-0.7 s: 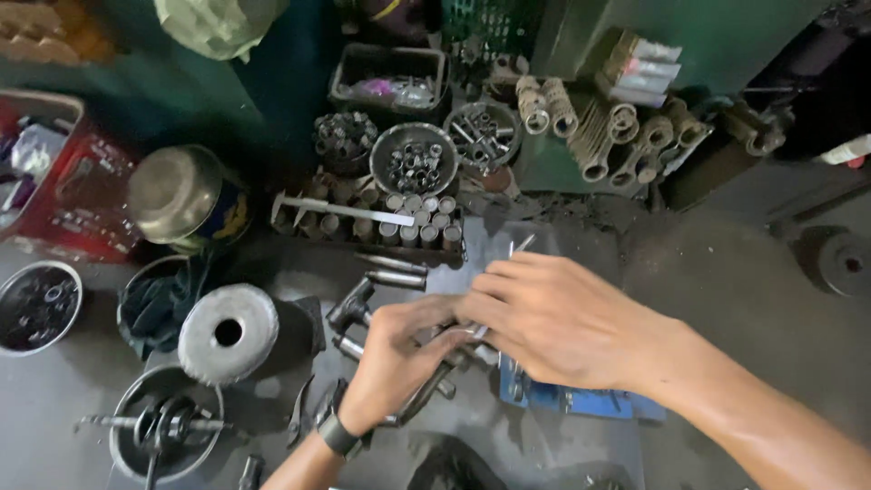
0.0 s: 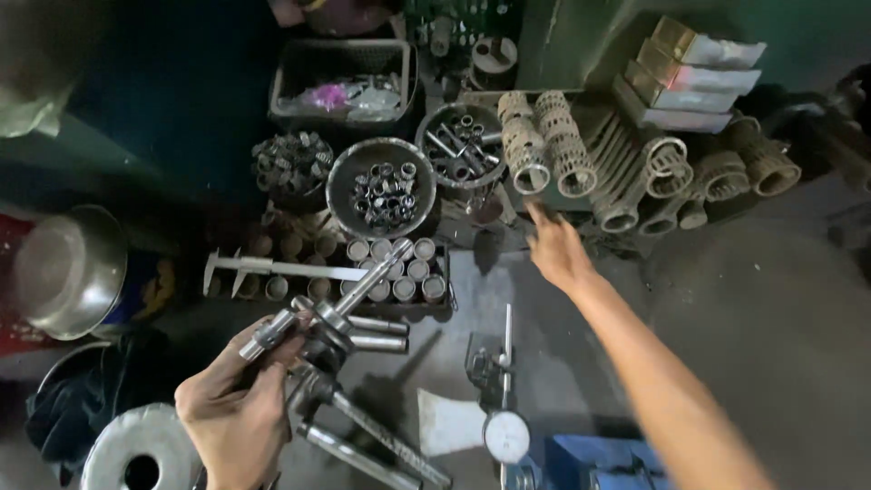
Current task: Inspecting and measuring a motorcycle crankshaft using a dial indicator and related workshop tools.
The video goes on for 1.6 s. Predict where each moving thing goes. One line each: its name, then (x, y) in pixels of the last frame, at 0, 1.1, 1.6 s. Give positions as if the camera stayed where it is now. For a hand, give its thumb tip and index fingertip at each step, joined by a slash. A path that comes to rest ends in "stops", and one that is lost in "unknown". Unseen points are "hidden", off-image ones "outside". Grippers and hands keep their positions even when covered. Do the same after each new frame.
steel motorcycle crankshaft: (324, 327) (477, 260) (472, 267)
left hand: (285, 346)/(281, 316) (460, 260)/(456, 239) (454, 261)/(450, 241)
right hand: (530, 242)/(530, 207) (573, 312)/(552, 266) (567, 313)/(551, 279)

